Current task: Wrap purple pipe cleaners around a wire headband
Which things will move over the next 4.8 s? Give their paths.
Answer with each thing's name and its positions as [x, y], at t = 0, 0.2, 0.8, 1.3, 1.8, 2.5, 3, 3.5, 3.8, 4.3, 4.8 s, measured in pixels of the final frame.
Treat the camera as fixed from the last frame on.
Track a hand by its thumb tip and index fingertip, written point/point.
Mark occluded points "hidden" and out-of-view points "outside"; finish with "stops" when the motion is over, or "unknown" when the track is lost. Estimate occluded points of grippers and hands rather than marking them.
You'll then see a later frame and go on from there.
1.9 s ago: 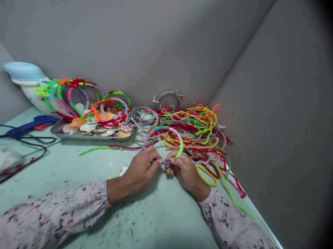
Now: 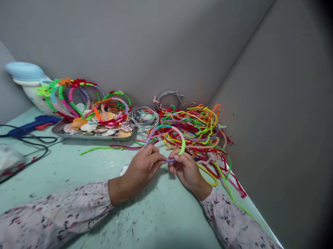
multicolored pipe-cleaner-wrapped wire headband: [166, 127] [167, 127] [166, 129] [165, 133] [165, 132] [164, 131] [165, 130] [165, 128] [164, 130] [160, 138] [167, 126]
left hand: [163, 161]/[166, 160] [163, 160]/[165, 161] [163, 161]/[164, 165] [162, 167]/[166, 165] [162, 164]/[165, 164] [163, 164]/[165, 164] [163, 163]/[165, 166] [163, 161]/[163, 168] [162, 164]/[159, 169] [159, 165]/[158, 171] [161, 165]/[165, 163]
right hand: [174, 157]/[172, 157] [174, 157]/[171, 158] [173, 158]/[170, 159] [174, 157]/[171, 159] [174, 158]/[171, 159] [173, 158]/[170, 159] [174, 158]/[170, 159] [172, 159]/[169, 160] [170, 162]/[166, 164] [169, 167]/[162, 168] [174, 157]/[171, 158]

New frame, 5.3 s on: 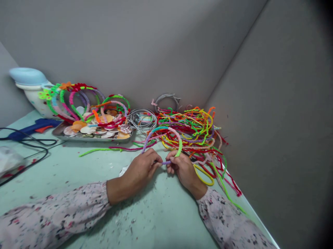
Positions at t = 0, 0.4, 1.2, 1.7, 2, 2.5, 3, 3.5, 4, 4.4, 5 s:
multicolored pipe-cleaner-wrapped wire headband: [164, 128] [163, 129] [166, 136] [163, 138] [164, 137] [164, 139] [164, 141] [164, 138] [160, 138] stops
long purple pipe cleaner: hidden hidden hidden hidden hidden hidden hidden hidden [180, 125] [182, 125] [256, 116]
left hand: [159, 163]/[161, 165] [160, 163]/[162, 166] [156, 143]/[155, 148] [152, 151]/[150, 156] [151, 151]/[149, 155] [151, 152]/[151, 156] [152, 152]/[151, 154] [152, 144]/[152, 144] stops
right hand: [171, 158]/[168, 159] [171, 158]/[168, 159] [176, 164]/[174, 165] [178, 163]/[172, 162] [177, 164]/[174, 164] [181, 160]/[176, 160] [180, 160]/[176, 159] [183, 152]/[174, 155] [189, 143]/[186, 142] [200, 133]/[197, 133] [274, 109]/[276, 107]

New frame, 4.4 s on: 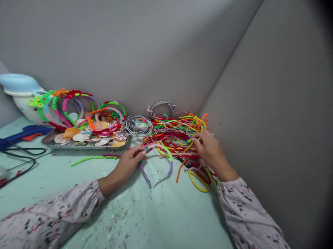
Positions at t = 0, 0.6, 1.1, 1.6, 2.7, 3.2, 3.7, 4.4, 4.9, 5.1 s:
long purple pipe cleaner: [177, 132] [243, 126] [210, 141] [187, 155] [184, 165] [197, 183] [179, 194] [174, 203] [177, 210] [175, 210]
bent lime green pipe cleaner: hidden [227, 127] [197, 148] hidden hidden hidden hidden hidden hidden hidden
left hand: [147, 152]/[149, 152] [148, 153]/[150, 152] [148, 154]/[150, 152] [149, 154]/[151, 152] [156, 169]/[158, 169] [154, 162]/[156, 158] [153, 159]/[152, 160] [149, 156]/[149, 160] [152, 161]/[152, 162] [150, 162]/[152, 161]
right hand: [194, 139]/[192, 139] [258, 120]/[260, 118] [228, 123]/[229, 126] [206, 130]/[207, 131] [196, 136]/[195, 135] [179, 152]/[181, 155] [159, 165]/[160, 168] [153, 169]/[156, 174] stops

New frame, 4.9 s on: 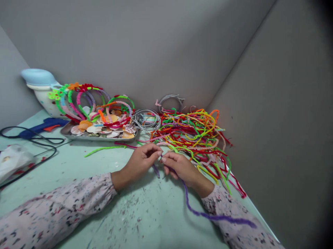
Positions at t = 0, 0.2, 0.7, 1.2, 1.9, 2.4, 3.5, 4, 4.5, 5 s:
long purple pipe cleaner: [187, 201] [185, 200] [178, 199] [174, 198] [158, 193] [159, 192] [159, 191] [166, 188] [171, 185] [171, 179]
left hand: [162, 153]/[162, 154] [160, 154]/[162, 153] [159, 152]/[158, 155] [160, 150]/[157, 156] [159, 147]/[158, 151] [158, 146]/[157, 150] [159, 147]/[160, 149] [158, 144]/[156, 147] [155, 141]/[153, 143] [150, 134]/[148, 138]
right hand: [162, 159]/[163, 165] [162, 158]/[166, 165] [163, 160]/[164, 166] [163, 159]/[162, 165] [184, 141]/[182, 147] [162, 160]/[163, 168] [160, 161]/[161, 169] [159, 163]/[162, 172] [159, 163]/[165, 174] [161, 165]/[165, 175]

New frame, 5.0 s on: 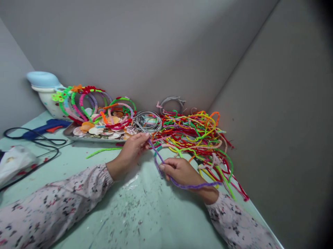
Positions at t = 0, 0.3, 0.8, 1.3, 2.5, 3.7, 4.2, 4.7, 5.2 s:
long purple pipe cleaner: [173, 181] [172, 182] [171, 184] [170, 184] [162, 178] [165, 169] [171, 164] [172, 164] [180, 157]
left hand: [151, 135]/[150, 139] [147, 134]/[147, 135] [147, 134]/[146, 136] [147, 135]/[145, 136] [173, 167]/[171, 165] [172, 165]/[171, 171] [174, 166]/[174, 173] [176, 168]/[177, 175] [175, 167]/[177, 176]
right hand: [162, 167]/[167, 176] [161, 168]/[167, 180] [157, 169]/[163, 181] [158, 169]/[158, 177] [186, 138]/[184, 145] [175, 149]/[171, 152] [180, 144]/[178, 152] [187, 140]/[184, 145] [196, 136]/[191, 141]

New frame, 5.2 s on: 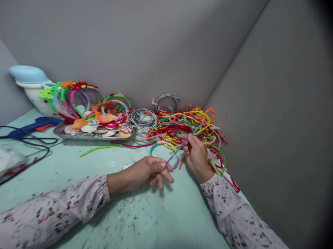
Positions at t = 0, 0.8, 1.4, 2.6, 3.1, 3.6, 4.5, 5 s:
long purple pipe cleaner: [174, 154] [183, 146] [185, 145] [189, 145] stops
left hand: [169, 164]/[172, 172] [167, 162]/[170, 170] [167, 163]/[171, 169] [167, 167]/[161, 181] [170, 173]/[161, 188] [169, 166]/[172, 176] [162, 156]/[160, 150] [161, 156]/[160, 158]
right hand: [189, 134]/[185, 138] [196, 131]/[191, 136] [199, 130]/[195, 135] [203, 128]/[199, 132] stops

